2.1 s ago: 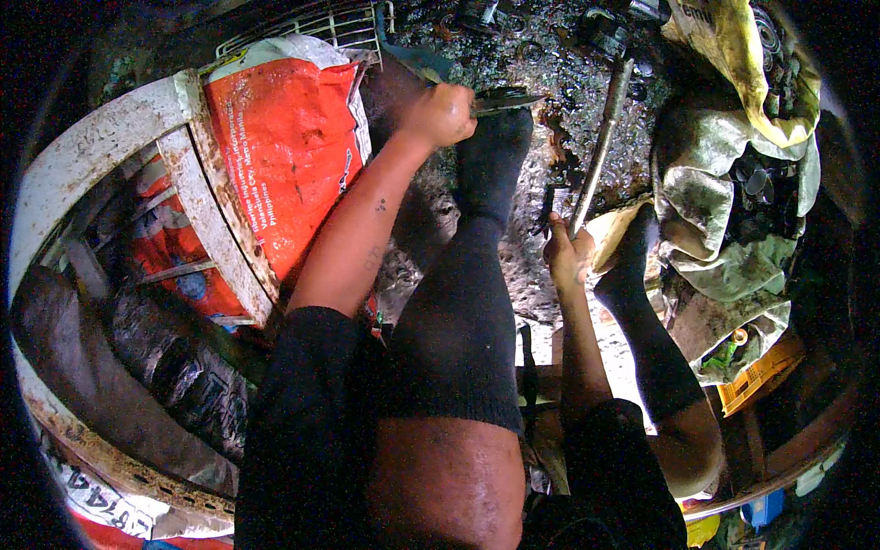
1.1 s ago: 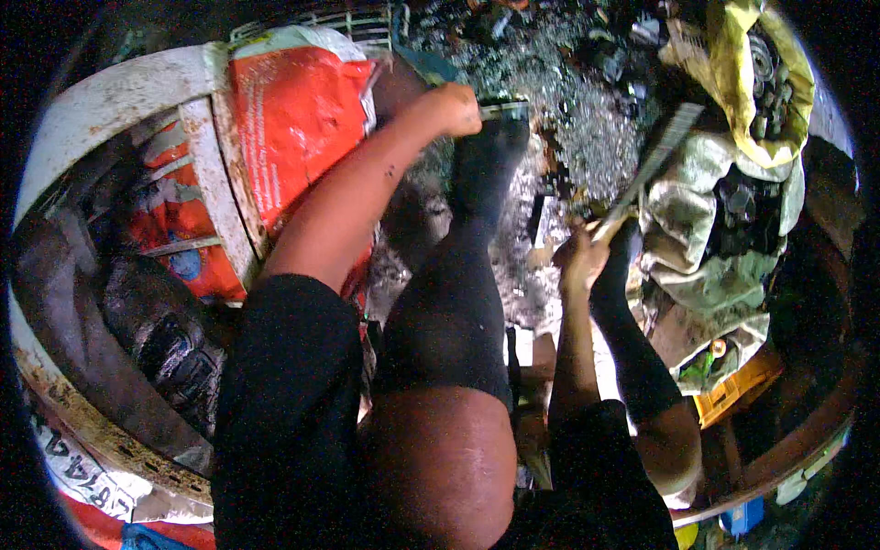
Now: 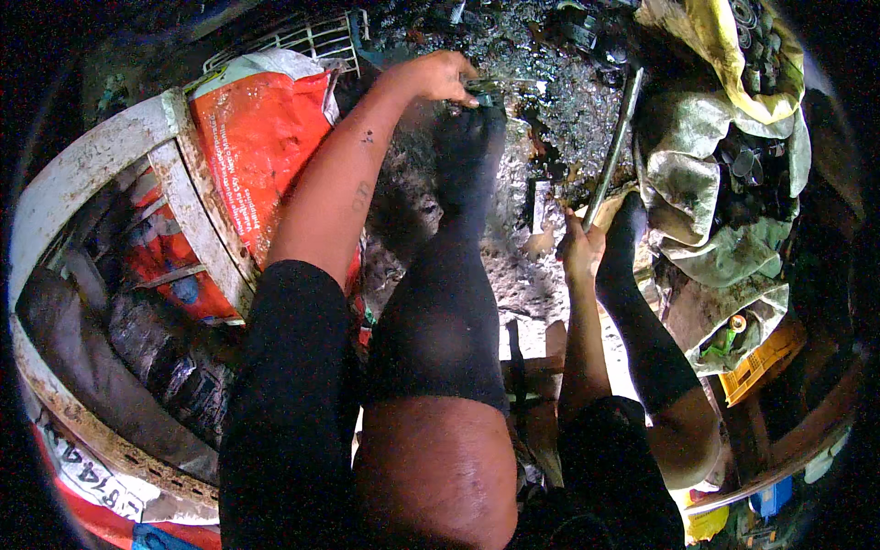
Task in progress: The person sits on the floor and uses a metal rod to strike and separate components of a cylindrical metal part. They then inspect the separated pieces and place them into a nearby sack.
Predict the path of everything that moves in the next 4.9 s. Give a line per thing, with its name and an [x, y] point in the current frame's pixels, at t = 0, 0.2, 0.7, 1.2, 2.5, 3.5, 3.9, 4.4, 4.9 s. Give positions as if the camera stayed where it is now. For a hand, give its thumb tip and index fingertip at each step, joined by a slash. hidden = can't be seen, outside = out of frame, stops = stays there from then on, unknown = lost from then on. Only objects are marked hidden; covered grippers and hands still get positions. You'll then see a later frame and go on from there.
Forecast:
long metal rod: [616, 144] [617, 148] [609, 150] [752, 328] [612, 147] [581, 129] [579, 124] [707, 271] [760, 261]
flat metal chisel blade: [498, 84] [474, 80] [480, 102] [469, 98] [486, 82] [481, 99] [484, 103] [473, 95] [467, 95]
left hand: [477, 108]/[471, 81] [468, 100]/[461, 78] [447, 118]/[438, 109] [444, 119]/[431, 115] [477, 105]/[469, 78] [449, 118]/[439, 107] [453, 120]/[442, 114] [453, 118]/[436, 116] [451, 119]/[436, 119]
right hand: [568, 210]/[566, 234] [569, 212]/[570, 236] [560, 214]/[562, 237] [594, 178]/[577, 189] [570, 212]/[571, 235] [542, 206]/[543, 227] [543, 203]/[542, 222] [567, 180]/[563, 201] [621, 181]/[602, 192]

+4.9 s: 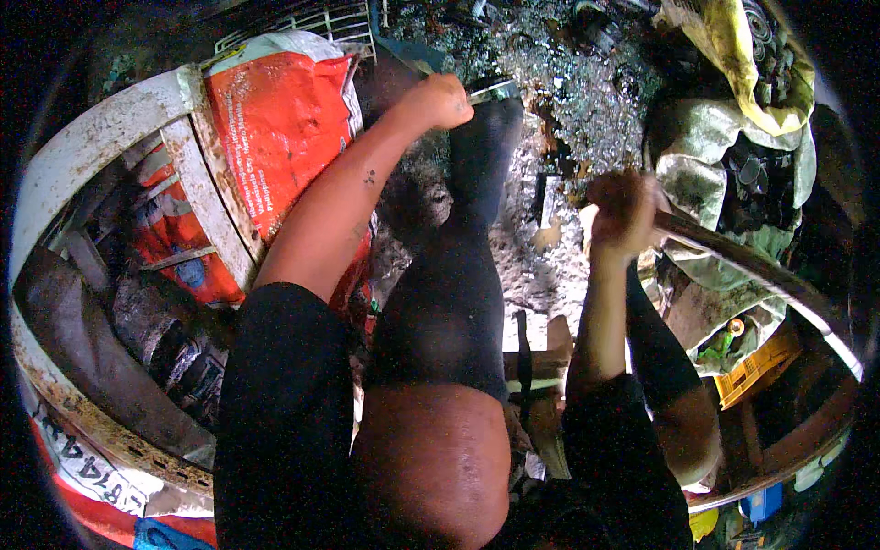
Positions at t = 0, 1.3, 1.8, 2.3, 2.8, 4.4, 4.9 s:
long metal rod: [763, 272] [634, 144] [636, 149] [602, 133] [573, 145] [681, 137] [662, 130]
flat metal chisel blade: [488, 88] [512, 74] [482, 93] [494, 98] [502, 95] [496, 101] [502, 93]
left hand: [471, 111]/[455, 109] [503, 98]/[487, 75] [461, 108]/[454, 93] [465, 113]/[452, 105] stops
right hand: [637, 185]/[617, 194] [583, 203]/[581, 226] [580, 203]/[577, 227] [560, 203]/[561, 227] [553, 199]/[558, 212] [569, 178]/[571, 206] [604, 195]/[599, 209]

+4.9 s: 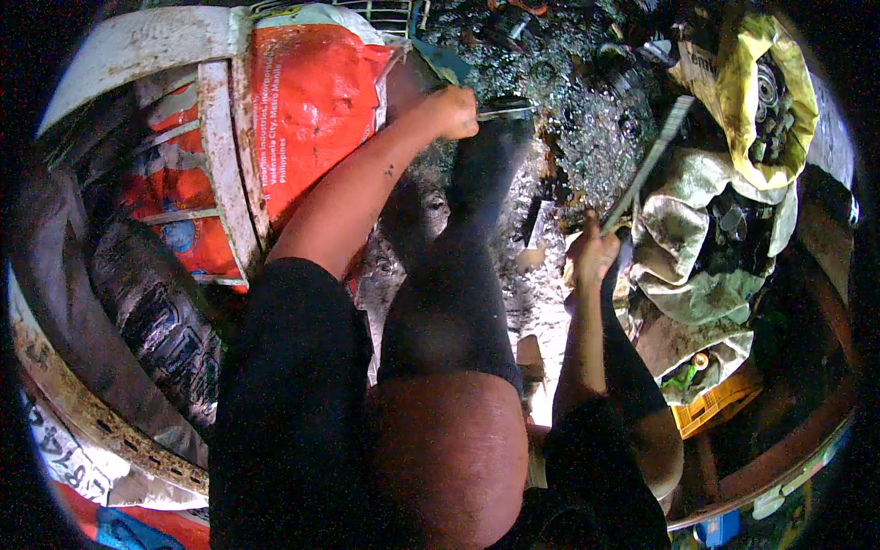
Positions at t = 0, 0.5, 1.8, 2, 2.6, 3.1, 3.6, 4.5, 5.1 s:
long metal rod: [649, 162] [550, 141] [604, 163] [597, 160] [559, 146] [556, 156] [637, 165] [604, 131] [546, 147]
right hand: [586, 219]/[580, 231] [539, 205]/[547, 226] [553, 215]/[548, 240] [547, 218]/[545, 242] [541, 185]/[546, 206] [544, 193]/[550, 205] [579, 210]/[576, 227] [551, 188]/[550, 208] [544, 216]/[545, 222]

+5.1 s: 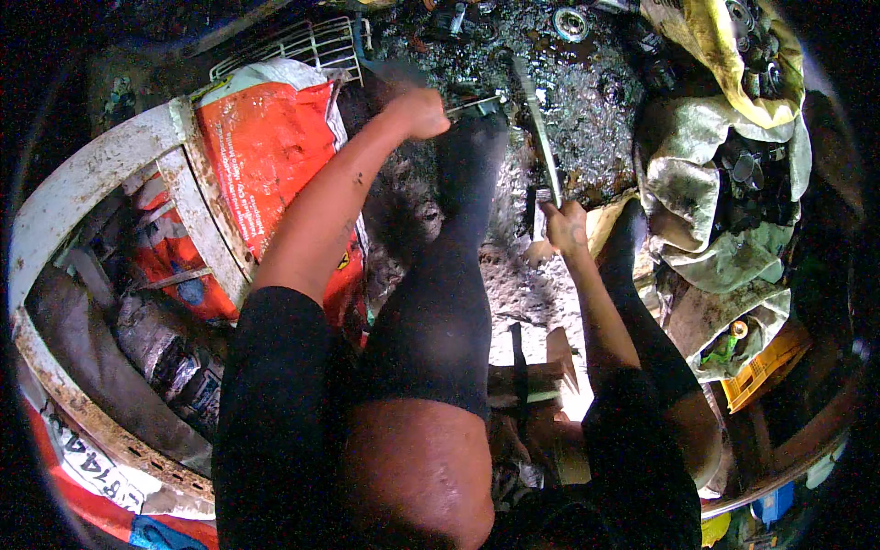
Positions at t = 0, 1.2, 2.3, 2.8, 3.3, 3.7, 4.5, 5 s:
long metal rod: [540, 131] [612, 119] [631, 141] stops
flat metal chisel blade: [470, 104] [449, 91] [442, 100] hidden hidden hidden hidden hidden
black cylindrical oil filter: [480, 107] [480, 107] [480, 107] [683, 195] [700, 235] [713, 271] [701, 217] [726, 235]
round metal filter end cap: hidden hidden [476, 84] [760, 292] [756, 421] [738, 486] [781, 358] [780, 364]
left hand: [436, 131]/[427, 121] [410, 97]/[397, 79] [505, 62]/[485, 41] [762, 339]/[742, 248] [736, 405]/[743, 388] [742, 497]/[758, 458] [773, 363]/[768, 365] [775, 367]/[780, 361]
right hand: [552, 202]/[554, 209] [608, 191]/[623, 205] [559, 148]/[591, 110] [681, 366]/[767, 311] [675, 414]/[731, 372] [680, 501]/[747, 452] [714, 411]/[750, 370] [732, 390]/[766, 355]

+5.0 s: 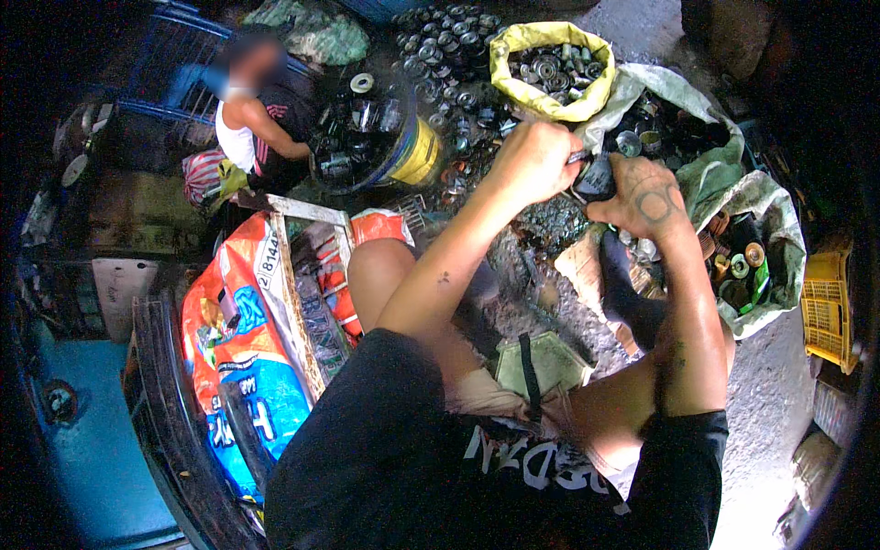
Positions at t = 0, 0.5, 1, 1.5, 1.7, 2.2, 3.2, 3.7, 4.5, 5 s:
black cylindrical oil filter: [594, 177] [608, 177] [622, 157] [608, 208] [616, 191] [622, 168] [633, 176] [609, 203] [600, 200] [579, 227]
round metal filter end cap: [577, 157] [555, 169] [542, 134] [532, 173] [556, 66] hidden hidden hidden hidden hidden
left hand: [576, 161]/[565, 155] [539, 146]/[560, 147] [541, 147]/[537, 126] [551, 167]/[550, 169] [563, 84]/[559, 93] [585, 163]/[594, 152] [594, 191]/[605, 174] [562, 214]/[563, 200] [530, 227]/[549, 144] [520, 266]/[555, 178]
right hand: [601, 211]/[619, 177] [612, 202]/[585, 162] [630, 134]/[590, 141] [604, 234]/[612, 192] [611, 215]/[618, 164] [612, 209]/[593, 152] [627, 218]/[610, 171] [600, 239]/[581, 196] [580, 223]/[552, 176] [568, 253]/[518, 188]

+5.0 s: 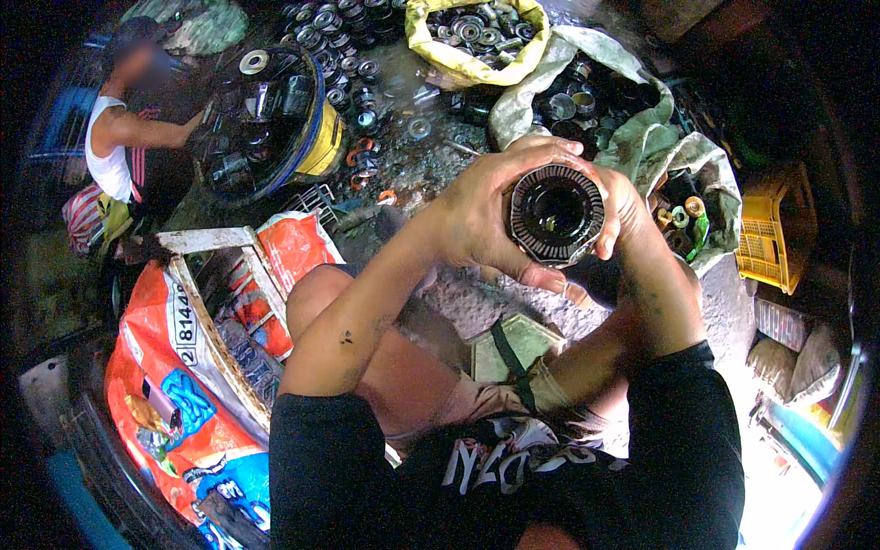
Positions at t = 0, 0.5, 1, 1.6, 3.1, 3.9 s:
black cylindrical oil filter: [555, 213] [515, 160] [533, 176] [546, 180] [557, 179] [501, 121]
left hand: [546, 288]/[583, 183] [549, 205]/[528, 112] [565, 217]/[540, 123] [585, 221]/[553, 121] [529, 200]/[543, 186] [533, 162]/[507, 86]
right hand: [598, 267]/[509, 183] [509, 258]/[510, 80] [514, 253]/[523, 93] [518, 263]/[544, 102] [551, 220]/[540, 149] [493, 180]/[522, 42]

